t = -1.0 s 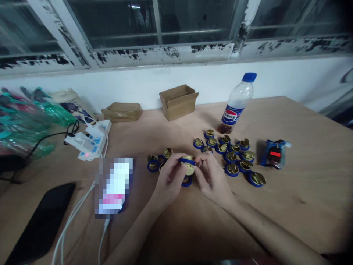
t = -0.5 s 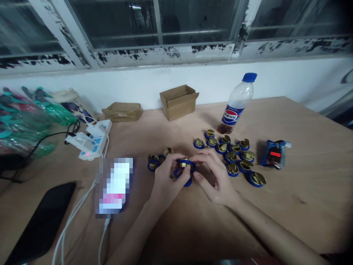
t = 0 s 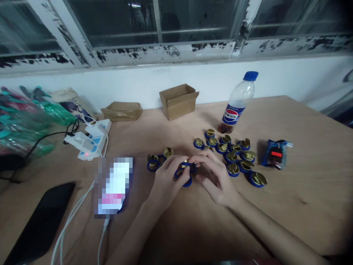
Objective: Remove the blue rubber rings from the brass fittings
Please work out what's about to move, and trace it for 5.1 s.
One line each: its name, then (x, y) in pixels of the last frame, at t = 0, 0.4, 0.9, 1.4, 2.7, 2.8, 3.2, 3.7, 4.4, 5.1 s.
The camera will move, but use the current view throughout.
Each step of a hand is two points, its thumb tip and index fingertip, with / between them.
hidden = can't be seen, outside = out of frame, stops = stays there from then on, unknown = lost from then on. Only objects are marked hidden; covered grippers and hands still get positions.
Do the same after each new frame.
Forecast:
brass fitting: (185, 165) (184, 162) (186, 159) (187, 159) (186, 164) (185, 166) (175, 157) (180, 158) (189, 161) (188, 164)
blue rubber ring: (186, 165) (185, 159) (186, 156) (188, 156) (188, 170) (186, 174) (187, 169) (194, 168) stops
left hand: (186, 167)/(190, 162) (184, 164)/(183, 155) (184, 162)/(179, 157) (191, 167)/(178, 159) (186, 163)/(177, 158) (186, 162)/(177, 155) (171, 153)/(168, 148) (185, 166)/(180, 150) (187, 169)/(191, 153) (186, 170)/(195, 155)
right hand: (200, 177)/(191, 166) (196, 172)/(193, 163) (190, 169)/(194, 160) (192, 168)/(195, 159) (194, 170)/(194, 170) (194, 171)/(192, 172) (195, 173)/(191, 173) (202, 164)/(192, 160) (196, 170)/(190, 169) (195, 168)/(194, 169)

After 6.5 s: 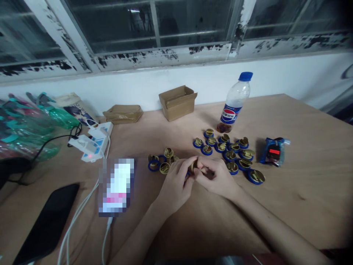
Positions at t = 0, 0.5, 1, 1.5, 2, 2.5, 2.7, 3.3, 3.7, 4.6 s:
brass fitting: (192, 167) (191, 166) (188, 161) (171, 157) (175, 158) (184, 162) (185, 164) (189, 156) (176, 147) (175, 145)
brass fitting: (197, 141) (197, 141) (197, 141) (197, 141) (197, 141) (197, 141) (197, 141) (197, 141) (194, 143) (184, 146)
blue rubber ring: (197, 145) (197, 145) (197, 145) (197, 145) (197, 145) (197, 145) (197, 145) (197, 145) (193, 145) (182, 146)
left hand: (190, 175)/(197, 160) (192, 175)/(196, 158) (187, 169)/(187, 154) (178, 158)/(170, 150) (176, 161)/(174, 151) (181, 167)/(184, 156) (182, 167)/(186, 157) (176, 161)/(178, 156) (169, 159)/(173, 155) (181, 159)/(180, 150)
right hand: (198, 171)/(207, 177) (196, 168)/(206, 175) (202, 160)/(204, 171) (191, 166)/(185, 146) (193, 164)/(187, 155) (189, 167)/(188, 166) (190, 166)/(189, 167) (197, 156)/(194, 158) (180, 144)/(179, 145) (193, 150)/(191, 150)

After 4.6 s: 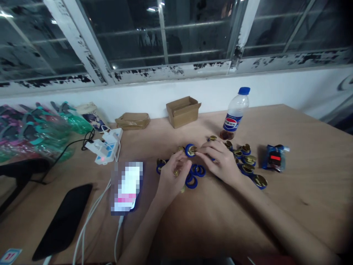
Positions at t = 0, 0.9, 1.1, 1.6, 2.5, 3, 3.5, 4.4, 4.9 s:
brass fitting: (191, 150) (191, 165) (191, 165) (191, 166) (190, 165) (190, 163) (190, 165) (191, 162) (191, 162)
blue rubber ring: (189, 150) (190, 161) (190, 161) (190, 163) (189, 162) (189, 161) (190, 164) (191, 161) (191, 161)
left hand: (188, 162)/(187, 154) (193, 169)/(194, 158) (193, 169)/(195, 158) (193, 170)/(194, 158) (191, 169)/(192, 158) (192, 167)/(191, 158) (192, 168)/(192, 161) (189, 167)/(183, 160) (189, 167)/(184, 158)
right hand: (199, 154)/(197, 154) (197, 168)/(198, 160) (198, 169)/(198, 161) (200, 169)/(196, 161) (197, 168)/(197, 162) (195, 169)/(197, 161) (196, 168)/(198, 165) stops

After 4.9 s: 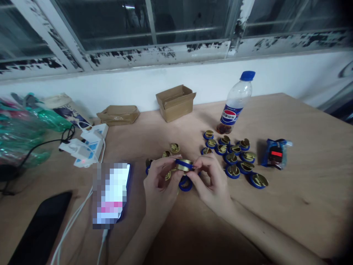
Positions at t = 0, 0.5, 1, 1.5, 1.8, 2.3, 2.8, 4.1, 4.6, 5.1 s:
brass fitting: (184, 166) (185, 165) (185, 165) (185, 166) (184, 166) (184, 166) (186, 165) (184, 169) (189, 167) (189, 172)
left hand: (181, 172)/(175, 162) (181, 172)/(176, 162) (181, 172)/(175, 165) (182, 171)/(176, 167) (182, 170)/(176, 167) (181, 169)/(176, 167) (183, 171)/(178, 169) (182, 169)/(178, 167) (191, 173)/(184, 160) (189, 176)/(189, 162)
right hand: (190, 172)/(194, 169) (191, 171)/(194, 170) (192, 170)/(193, 169) (192, 169)/(193, 167) (192, 168)/(193, 168) (192, 166)/(193, 165) (195, 168)/(194, 167) (193, 173)/(191, 172) (195, 163)/(195, 164) (193, 165)/(194, 167)

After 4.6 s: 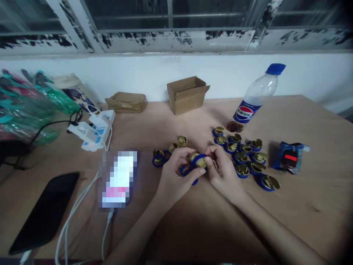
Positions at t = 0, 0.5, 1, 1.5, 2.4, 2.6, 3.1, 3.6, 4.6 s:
brass fitting: (198, 160) (199, 166) (197, 166) (194, 164) (185, 153) (183, 152) (185, 156) (193, 163) (194, 164)
blue rubber ring: (197, 160) (196, 163) (195, 164) (194, 165) (203, 152) (197, 155) (197, 164) stops
left hand: (201, 167)/(194, 153) (198, 170)/(201, 156) (198, 170)/(200, 159) (198, 169)/(198, 158) (186, 153)/(186, 143) (182, 150)/(185, 145) (194, 163)/(190, 151) (195, 170)/(191, 145) (192, 174)/(198, 149)
right hand: (205, 157)/(205, 158) (204, 159)/(204, 161) (203, 160)/(203, 161) (203, 162)/(201, 163) (212, 153)/(211, 151) (204, 156)/(203, 157) (205, 155)/(200, 154) (204, 164)/(199, 161) (202, 166)/(201, 165)

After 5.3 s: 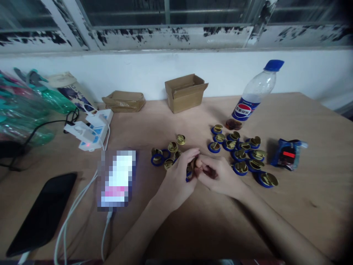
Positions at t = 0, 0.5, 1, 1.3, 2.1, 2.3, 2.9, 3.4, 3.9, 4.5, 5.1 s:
brass fitting: (192, 165) (192, 166) (185, 156) (180, 153) (169, 149) (166, 152) (168, 157) (162, 174) stops
brass fitting with blue ring: (214, 147) (214, 147) (214, 147) (214, 147) (214, 147) (214, 147) (214, 147) (214, 147) (214, 147) (213, 148) (199, 160)
left hand: (194, 172)/(199, 152) (197, 171)/(201, 156) (191, 162)/(184, 146) (185, 159)/(179, 143) (175, 149)/(173, 144) (174, 147)/(170, 145) (179, 152)/(173, 155) (167, 171)/(163, 169) (170, 173)/(159, 165) (175, 164)/(175, 166) (200, 164)/(198, 159)
right hand: (200, 171)/(205, 175) (199, 169)/(211, 174) (205, 152)/(204, 158) (202, 161)/(185, 151) (206, 161)/(195, 139) (206, 160)/(195, 142) (205, 156)/(198, 147) (223, 143)/(223, 132) (217, 146)/(216, 149) (212, 147)/(211, 149) (213, 151)/(202, 154)

